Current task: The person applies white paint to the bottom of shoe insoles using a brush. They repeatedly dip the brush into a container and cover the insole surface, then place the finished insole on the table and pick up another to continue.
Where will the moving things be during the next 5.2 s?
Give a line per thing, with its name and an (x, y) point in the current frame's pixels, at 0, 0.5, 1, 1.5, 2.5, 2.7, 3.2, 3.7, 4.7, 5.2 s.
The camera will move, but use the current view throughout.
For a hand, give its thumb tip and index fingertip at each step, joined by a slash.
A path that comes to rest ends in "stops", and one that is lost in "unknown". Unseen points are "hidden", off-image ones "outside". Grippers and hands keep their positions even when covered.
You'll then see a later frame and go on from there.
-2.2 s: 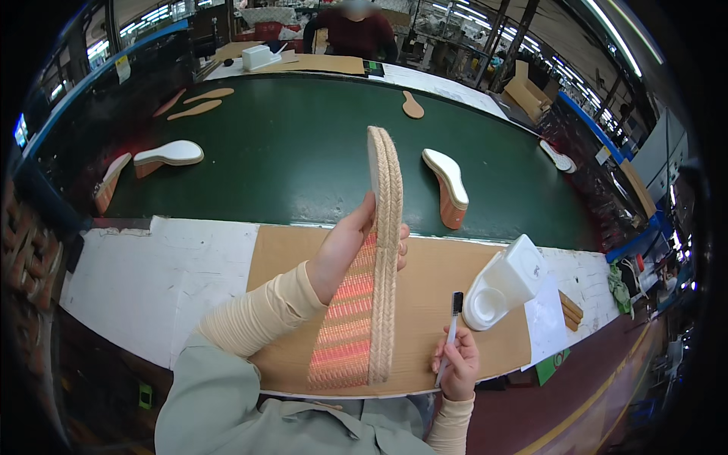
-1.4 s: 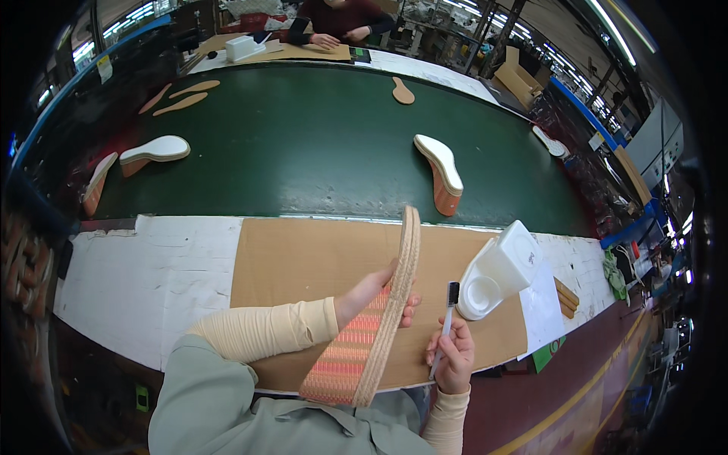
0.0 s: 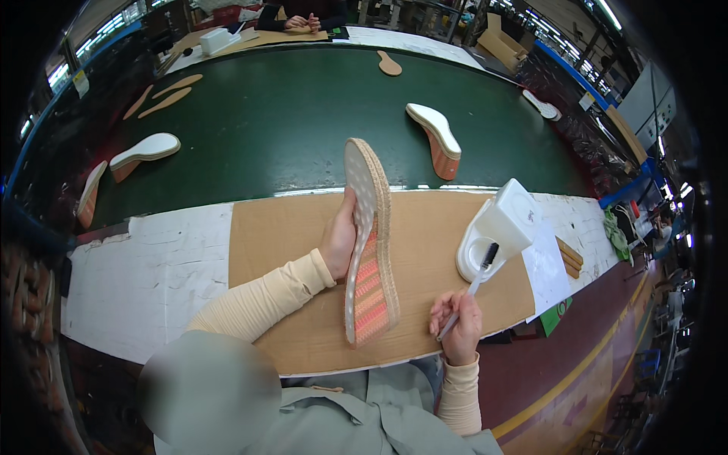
pointed-toe wedge sole with orange striped heel: (369, 245) (374, 242) (400, 219) (398, 241) (391, 244) (396, 244) (388, 235) (392, 229) (402, 245) (412, 259)
small white brush with black bristles: (473, 284) (442, 278) (453, 284) (508, 276) (485, 289) (457, 273) (403, 348) (409, 296) (398, 344) (437, 306)
left hand: (349, 185)/(379, 194) (352, 181)/(383, 191) (378, 207)/(411, 216) (386, 217)/(416, 234) (371, 223)/(408, 245) (370, 222)/(411, 253) (362, 214)/(407, 245) (358, 210)/(406, 245) (386, 210)/(419, 245) (400, 219)/(427, 265)
right hand: (463, 294)/(448, 304) (388, 308)/(419, 318) (394, 292)/(421, 308) (503, 288)/(510, 270) (490, 288)/(493, 297) (463, 284)/(468, 282) (419, 340)/(430, 331) (425, 299)/(436, 288) (414, 342)/(424, 330) (439, 315)/(453, 304)

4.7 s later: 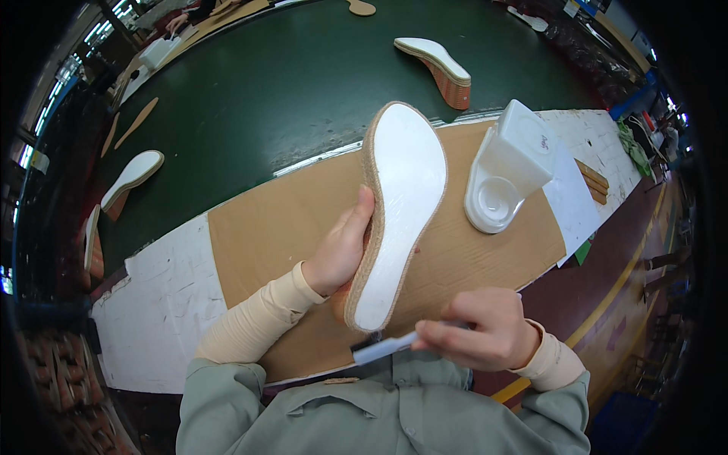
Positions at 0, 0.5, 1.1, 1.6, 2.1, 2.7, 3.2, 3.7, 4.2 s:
pointed-toe wedge sole with orange striped heel: (392, 216) (407, 233) (409, 244) (353, 156) (326, 220) (346, 221) (390, 213) (359, 177) (379, 176)
small white brush with black bristles: (404, 341) (444, 290) (451, 299) (524, 261) (519, 221) (509, 217) (458, 249) (416, 337) (385, 291)
left hand: (361, 183)/(416, 209) (380, 191)/(428, 232) (387, 207)/(426, 238) (341, 179)/(370, 162) (360, 223)/(349, 180) (301, 201)/(359, 190) (338, 199)/(400, 196) (287, 164)/(386, 152) (313, 184)/(402, 172)
right hand: (423, 335)/(431, 323) (448, 300)/(462, 286) (465, 297)/(476, 286) (514, 272)/(526, 265) (520, 232)/(528, 230) (511, 223)/(518, 225) (471, 264)/(475, 259) (435, 330)/(445, 321) (419, 279)/(431, 259)

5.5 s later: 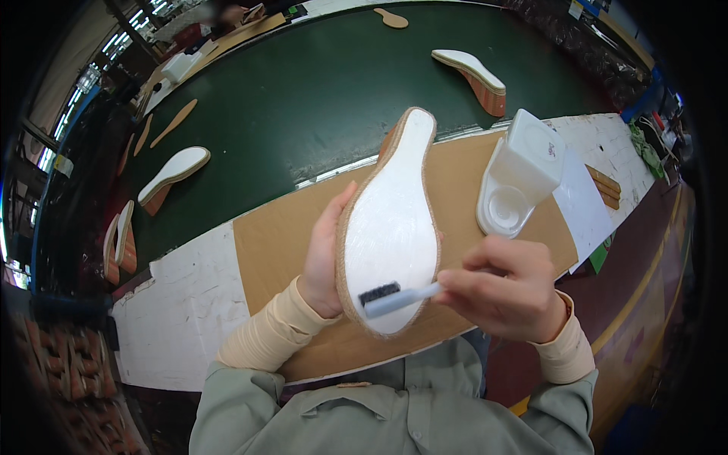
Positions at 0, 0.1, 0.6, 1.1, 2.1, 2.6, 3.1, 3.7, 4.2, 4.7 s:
pointed-toe wedge sole with orange striped heel: (392, 222) (386, 218) (396, 228) (420, 252) (424, 256) (421, 226) (410, 214) (228, 174) (186, 197) (193, 194)
small white brush with black bristles: (423, 293) (424, 327) (459, 308) (478, 248) (476, 304) (481, 225) (394, 331) (469, 249) stops
left hand: (348, 184)/(413, 184) (347, 185)/(415, 186) (355, 193)/(419, 197) (371, 213)/(432, 225) (360, 220)/(421, 235) (362, 213)/(422, 221) (355, 201)/(423, 205) (222, 188)/(241, 170) (186, 207)/(192, 193) (175, 226)/(172, 216)
right hand: (442, 300)/(451, 287) (445, 319)/(450, 308) (472, 300)/(480, 292) (490, 264)/(503, 258) (494, 297)/(505, 289) (480, 252)/(491, 245) (420, 326)/(425, 319) (476, 250)/(470, 255) stops

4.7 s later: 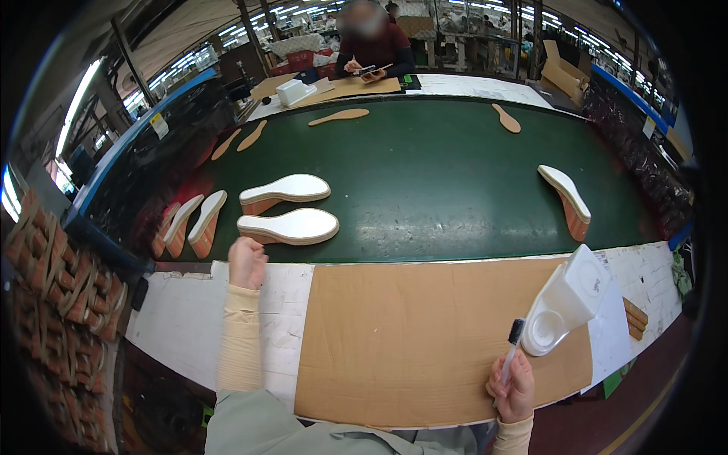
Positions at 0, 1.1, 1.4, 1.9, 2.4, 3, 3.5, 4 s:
round-toe wedge sole with orange striped heel: (283, 191) (314, 130) (368, 188) (432, 312) (442, 321) (453, 335) (442, 314) (452, 330)
small white brush with black bristles: (510, 354) (500, 356) (530, 356) (556, 346) (547, 342) (501, 334) (463, 416) (479, 354)
left hand: (256, 241)/(255, 231) (295, 155)/(286, 131) (366, 172)/(375, 180) (424, 284)/(458, 296) (428, 299)/(464, 314) (427, 310)/(467, 332) (413, 291)/(461, 310) (421, 315)/(461, 324)
right hand: (516, 358)/(506, 359) (505, 361)/(497, 361) (531, 364)/(528, 357) (557, 353)/(564, 356) (551, 349)/(557, 352) (506, 345)/(516, 344) (474, 411)/(484, 407) (486, 363)/(499, 357)

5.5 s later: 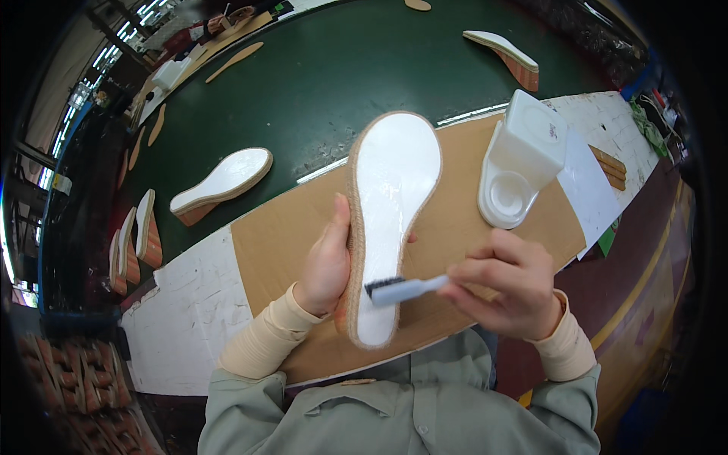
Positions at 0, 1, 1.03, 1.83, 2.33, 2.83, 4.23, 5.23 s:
round-toe wedge sole with orange striped heel: (387, 227) (407, 266) (405, 263) (336, 192) (437, 234) (468, 253) (447, 248) (394, 233)
small white brush with black bristles: (430, 284) (479, 254) (475, 258) (543, 208) (530, 213) (516, 230) (533, 214) (480, 253)
left hand: (330, 193)/(399, 202) (365, 217)/(410, 229) (363, 215)/(407, 227) (318, 202)/(326, 140) (338, 215)/(395, 211) (462, 268)/(427, 205) (450, 212)/(420, 158) (362, 202)/(416, 200)
right hand: (442, 293)/(455, 286) (479, 273)/(493, 267) (484, 264)/(498, 258) (547, 222)/(553, 226) (533, 222)/(536, 227) (512, 244)/(503, 246) (538, 223)/(543, 208) (482, 260)/(488, 252)

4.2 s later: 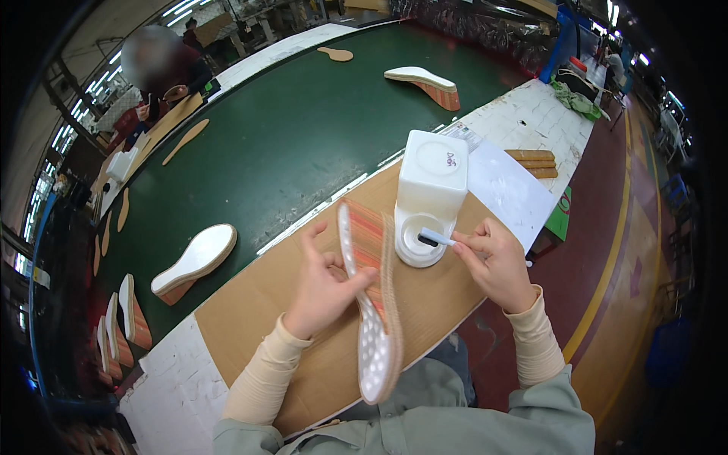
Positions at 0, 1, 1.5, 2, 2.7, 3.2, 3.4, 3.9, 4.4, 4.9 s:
round-toe wedge sole with orange striped heel: (373, 298) (320, 298) (290, 293) (287, 287) (279, 289) (267, 294) (276, 300) (275, 304) (266, 307) (279, 311)
small white brush with black bristles: (449, 242) (389, 300) (351, 360) (314, 340) (310, 327) (324, 380) (316, 346) (332, 361) (364, 372) (374, 354)
left hand: (365, 267)/(332, 225) (287, 278)/(332, 265) (257, 272)/(302, 254) (249, 277)/(297, 259) (239, 277)/(286, 255) (229, 273)/(266, 257) (240, 274)/(277, 258) (239, 277)/(277, 261) (235, 279)/(279, 267) (251, 287)/(299, 277)
right hand: (455, 250)/(458, 233) (391, 305)/(397, 297) (363, 361)/(367, 352) (325, 343)/(327, 332) (321, 333)/(325, 323) (331, 380)/(333, 374) (326, 351)/(330, 343) (343, 353)/(347, 348) (374, 368)/(377, 364) (382, 340)/(389, 331)

